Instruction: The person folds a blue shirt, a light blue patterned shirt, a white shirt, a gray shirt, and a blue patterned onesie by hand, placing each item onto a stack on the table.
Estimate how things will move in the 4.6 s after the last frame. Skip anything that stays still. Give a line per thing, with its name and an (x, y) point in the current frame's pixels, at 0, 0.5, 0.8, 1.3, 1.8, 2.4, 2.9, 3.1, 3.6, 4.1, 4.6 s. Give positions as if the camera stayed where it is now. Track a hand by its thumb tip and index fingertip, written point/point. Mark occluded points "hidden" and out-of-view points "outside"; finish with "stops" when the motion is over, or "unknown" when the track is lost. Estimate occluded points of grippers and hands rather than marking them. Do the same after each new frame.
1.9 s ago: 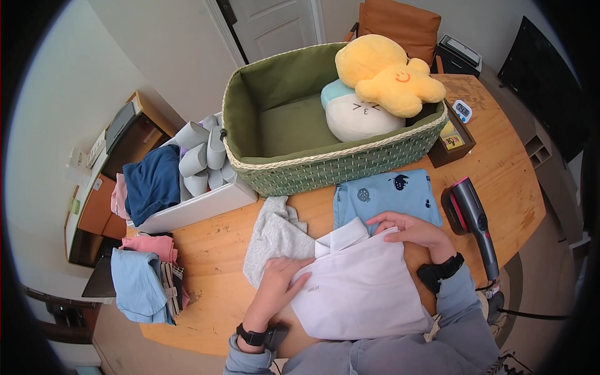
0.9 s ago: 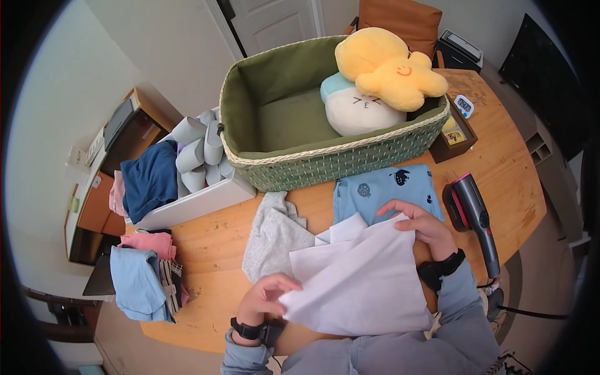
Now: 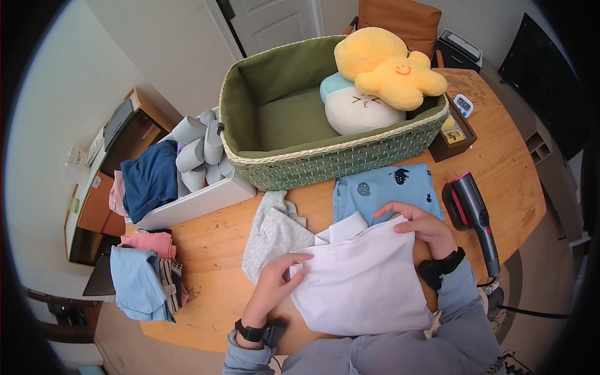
left hand: (304, 271)/(307, 258) (305, 272)/(308, 257) (305, 272)/(307, 258) (305, 271)/(308, 258) (304, 270)/(308, 258) (309, 277)/(310, 268) (313, 278)/(313, 262) (311, 280)/(311, 266) (313, 279)/(310, 271) (307, 277)/(307, 270) (304, 269)/(301, 261)

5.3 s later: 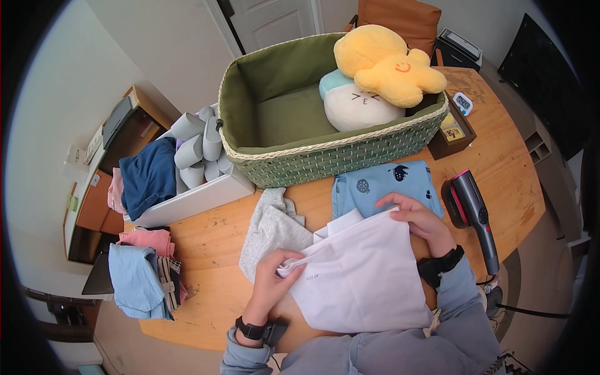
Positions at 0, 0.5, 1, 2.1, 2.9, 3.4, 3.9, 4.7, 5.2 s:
white collared shirt: (359, 276) (359, 276) (359, 276) (356, 272) (370, 274) (380, 276) (341, 256) (270, 314) (290, 352)

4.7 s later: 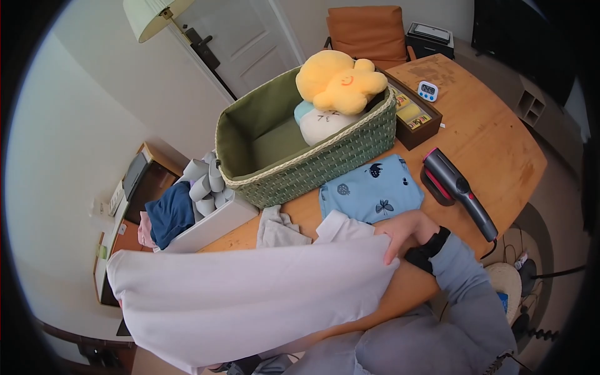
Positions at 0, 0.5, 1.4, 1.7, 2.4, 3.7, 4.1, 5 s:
white collared shirt: (262, 292) (279, 323) (290, 309) (289, 310) (325, 274) (322, 276) (328, 273) (326, 274)
left hand: (233, 266)/(213, 240) (231, 287)/(214, 266) (210, 310)/(201, 296) (200, 317)/(194, 305) (229, 321)/(225, 315) (227, 300)/(215, 287) (226, 272)/(213, 260) (235, 318)/(234, 313)
right hand: (386, 261)/(369, 256) (394, 274)/(387, 267) (403, 262)/(399, 246) (390, 272)/(385, 255) (456, 205)/(458, 195) (462, 201)/(462, 189) (462, 205)/(460, 193) (456, 206)/(455, 194)

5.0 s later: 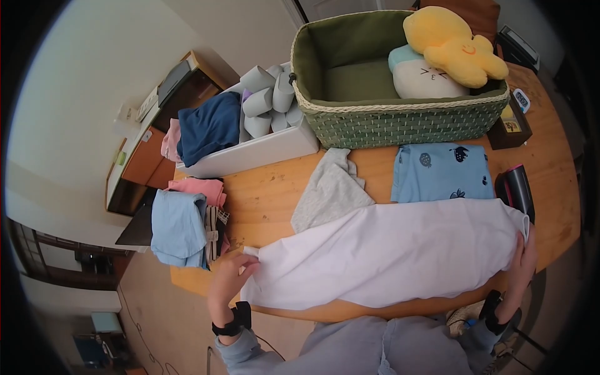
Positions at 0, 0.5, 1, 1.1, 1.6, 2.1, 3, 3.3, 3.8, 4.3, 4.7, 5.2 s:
white collared shirt: (386, 253) (389, 254) (392, 254) (393, 253) (395, 247) (395, 247) (393, 246) (393, 246) (393, 246) (394, 246) (394, 248) (405, 250)
left hand: (256, 268)/(255, 262) (274, 261)/(265, 249) (265, 243)/(261, 239) (263, 238)/(259, 234) (261, 226)/(257, 223) (262, 233)/(257, 225) (262, 233)/(254, 227) (262, 233)/(254, 228) (262, 233)/(255, 228) (262, 233)/(254, 229) (263, 235)/(255, 230) (262, 239)/(258, 232)
right hand: (522, 234)/(525, 221) (523, 238)/(526, 226) (524, 236)/(527, 225) (526, 235)/(529, 223) (537, 226)/(540, 214) (531, 224)/(534, 212) (528, 224)/(529, 214) (527, 224)/(529, 214) (526, 224)/(527, 214) (524, 226)/(526, 215) (526, 227)/(527, 217) (536, 228)/(538, 218)

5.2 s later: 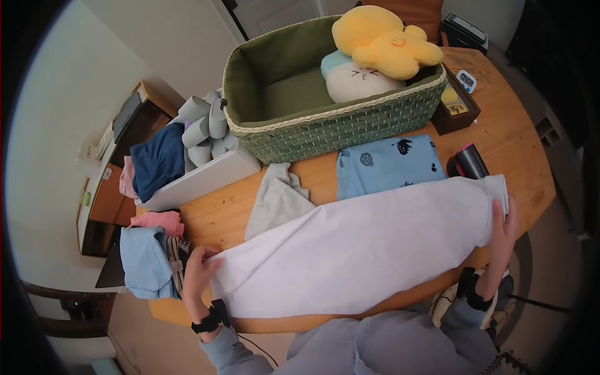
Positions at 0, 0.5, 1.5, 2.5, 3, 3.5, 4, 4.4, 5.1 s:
white collared shirt: (356, 251) (331, 258) (334, 255) (382, 266) (365, 272) (390, 268) (375, 259) (378, 264) (327, 264)
left hand: (223, 262)/(217, 256) (332, 279)/(321, 245) (314, 263)/(301, 232) (394, 186)/(401, 173) (453, 221)/(453, 200) (446, 186)/(452, 175) (457, 200)/(460, 188) (455, 206)/(456, 189) (316, 270)/(287, 226)
right hand: (498, 202)/(498, 191) (404, 267)/(394, 239) (394, 273)/(395, 231) (447, 315)/(441, 305) (413, 296)/(393, 281) (454, 302)/(440, 298) (457, 280)/(440, 258) (406, 301)/(398, 286) (404, 265)/(409, 243)

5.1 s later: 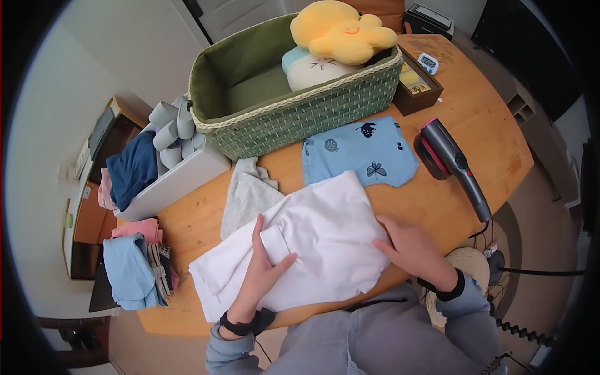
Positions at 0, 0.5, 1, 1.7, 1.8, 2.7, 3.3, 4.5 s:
white collared shirt: (302, 249) (293, 248) (298, 244) (335, 229) (345, 227) (302, 249) (301, 250) (260, 294)
left hand: (292, 257)/(258, 216) (264, 267)/(254, 235) (226, 264)/(231, 238) (225, 249)/(217, 227) (236, 251)/(228, 228) (261, 258)/(247, 251) (277, 277)/(261, 255) (234, 313)/(236, 285)
right hand: (381, 242)/(383, 220) (362, 237)/(368, 203) (381, 230)/(377, 191) (439, 202)/(429, 166) (447, 200)/(434, 164) (362, 263)/(358, 228) (357, 255)/(359, 234) (350, 268)/(342, 247)

